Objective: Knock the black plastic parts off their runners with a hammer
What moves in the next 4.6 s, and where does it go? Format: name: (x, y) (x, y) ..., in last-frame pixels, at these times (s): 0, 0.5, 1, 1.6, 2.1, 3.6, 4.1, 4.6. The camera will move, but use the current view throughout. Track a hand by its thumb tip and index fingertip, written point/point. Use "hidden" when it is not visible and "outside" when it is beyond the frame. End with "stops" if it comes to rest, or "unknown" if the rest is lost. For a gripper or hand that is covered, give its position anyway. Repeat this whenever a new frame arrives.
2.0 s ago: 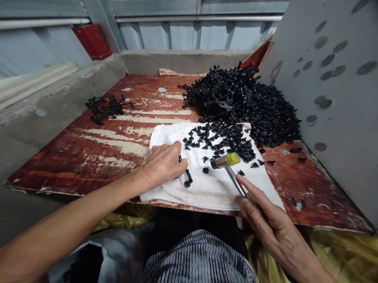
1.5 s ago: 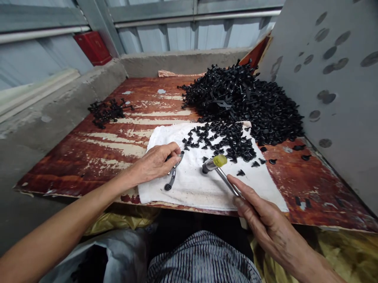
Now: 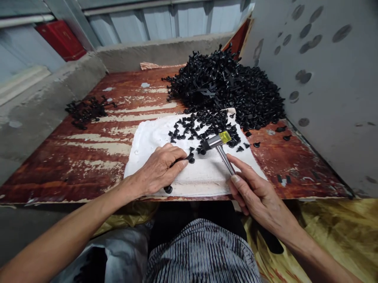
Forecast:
small hammer with yellow tip: (230, 170) (230, 169) (224, 166) (220, 167) (222, 162) (234, 161) (223, 165) (229, 168)
black plastic branched runner: (178, 167) (179, 168) (177, 169) (178, 167) (177, 167) (176, 166) (178, 167) (162, 159)
left hand: (187, 161)/(186, 166) (188, 162)/(187, 167) (187, 163)/(176, 172) (188, 163)/(176, 171) (187, 165)/(177, 170) (185, 163)/(175, 169) (187, 164)/(176, 170) (167, 156)/(161, 165)
right hand: (233, 176)/(223, 157) (233, 176)/(224, 156) (232, 185)/(217, 152) (235, 186)/(217, 154) (237, 184)/(216, 152) (236, 183)/(218, 148) (231, 182)/(210, 155) (234, 174)/(225, 159)

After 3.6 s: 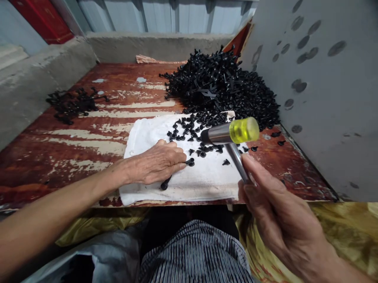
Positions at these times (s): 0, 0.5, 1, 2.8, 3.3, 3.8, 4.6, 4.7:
small hammer with yellow tip: (240, 167) (226, 169) (231, 172) (239, 172) (238, 171) (237, 171) (215, 168) (203, 173)
black plastic branched runner: (176, 169) (178, 170) (162, 162) hidden hidden hidden hidden hidden
black plastic branched runner: hidden hidden hidden (167, 94) (161, 88) (158, 127) (186, 180) (177, 189)
left hand: (186, 167)/(174, 172) (188, 168)/(176, 173) (169, 159)/(161, 168) (155, 100)/(155, 101) (153, 93)/(147, 97) (158, 132)/(154, 142) (178, 181)/(166, 179) (183, 183)/(175, 188)
right hand: (240, 189)/(226, 154) (233, 186)/(213, 159) (236, 178)/(225, 162) (240, 176)/(231, 166) unknown

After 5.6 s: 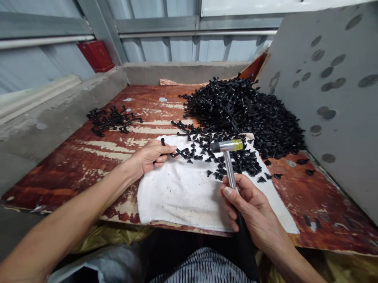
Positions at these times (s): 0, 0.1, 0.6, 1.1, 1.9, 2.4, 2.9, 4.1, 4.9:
small hammer with yellow tip: (232, 178) (232, 177) (232, 177) (233, 178) (232, 179) (230, 179) (201, 150) (228, 173) (234, 171)
left hand: (181, 151)/(174, 152) (179, 150)/(173, 150) (175, 148)/(176, 149) (180, 149)/(178, 151) (180, 150)/(177, 151) (182, 150)/(178, 151) (183, 151)/(177, 148) (179, 155)/(177, 154) (186, 145)/(182, 149)
right hand: (223, 185)/(223, 187) (224, 183)/(224, 185) (223, 183)/(224, 186) (225, 183)/(223, 185) (224, 184)/(223, 186) (224, 185)/(220, 185) (217, 166)/(200, 144) (230, 180)/(223, 161) (235, 175)/(230, 159)

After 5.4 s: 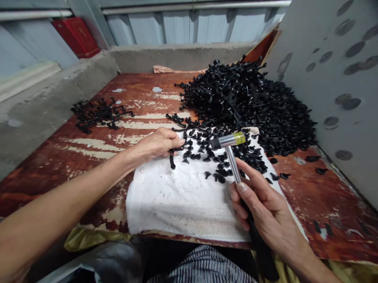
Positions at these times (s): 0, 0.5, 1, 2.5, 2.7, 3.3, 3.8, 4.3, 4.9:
small hammer with yellow tip: (236, 174) (232, 173) (215, 143) (230, 163) (217, 158) (194, 174) (200, 172) (211, 187) (220, 204)
black plastic branched runner: (172, 153) (174, 155) (176, 156) (169, 151) (167, 166) (154, 191) (156, 193) (163, 198) (166, 200)
left hand: (183, 142)/(176, 149) (182, 145)/(173, 151) (183, 145)/(173, 151) (187, 143)/(175, 149) (189, 156)/(174, 163) (180, 184)/(163, 190) (174, 183)/(162, 191) (179, 187)/(168, 194) (182, 190)/(169, 195)
right hand: (240, 182)/(233, 159) (234, 182)/(225, 159) (226, 167)/(207, 137) (227, 169)/(223, 158) (207, 160)/(213, 170) (185, 183)/(187, 182) (191, 181)/(191, 182) (200, 197)/(201, 199) (206, 213)/(207, 211)

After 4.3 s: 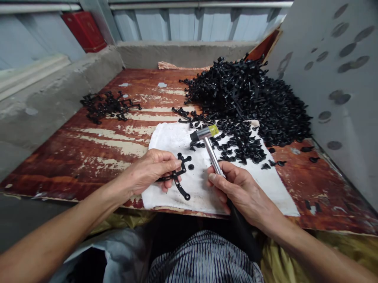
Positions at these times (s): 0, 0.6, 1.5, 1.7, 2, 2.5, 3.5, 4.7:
small hammer with yellow tip: (217, 167) (225, 180) (228, 179) stops
black plastic branched runner: (175, 175) (178, 177) (163, 167) (164, 167) (162, 168) (171, 177) (175, 173) (176, 173)
left hand: (190, 164)/(179, 173) (192, 168)/(180, 174) (172, 169)/(171, 171) (171, 168)/(171, 170) (173, 168)/(171, 171) (183, 167)/(175, 176) (193, 163)/(173, 171) (191, 164)/(174, 172)
right hand: (207, 174)/(208, 178) (214, 186)/(213, 188) (218, 186)/(214, 188) (219, 187)/(215, 190) (219, 186)/(215, 189) stops

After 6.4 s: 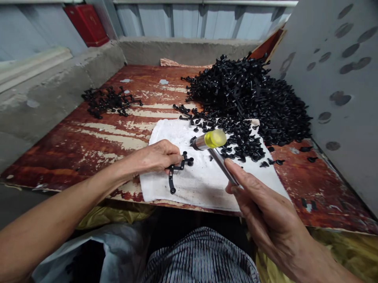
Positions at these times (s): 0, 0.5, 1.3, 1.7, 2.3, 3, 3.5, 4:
small hammer with yellow tip: (225, 167) (211, 171) (217, 174) (217, 163) (212, 154) (226, 154) stops
black plastic branched runner: (175, 167) (175, 168) (177, 170) (190, 163) (195, 174) (188, 141) stops
left hand: (182, 162)/(172, 168) (180, 161)/(172, 169) (180, 163)/(174, 169) (193, 150)/(187, 157) (195, 172)/(188, 177) (188, 137)/(179, 142) stops
right hand: (237, 194)/(230, 159) (234, 198)/(212, 166) (228, 192)/(213, 166) (207, 172)/(208, 173) (201, 161)/(205, 162) (219, 158)/(217, 161) stops

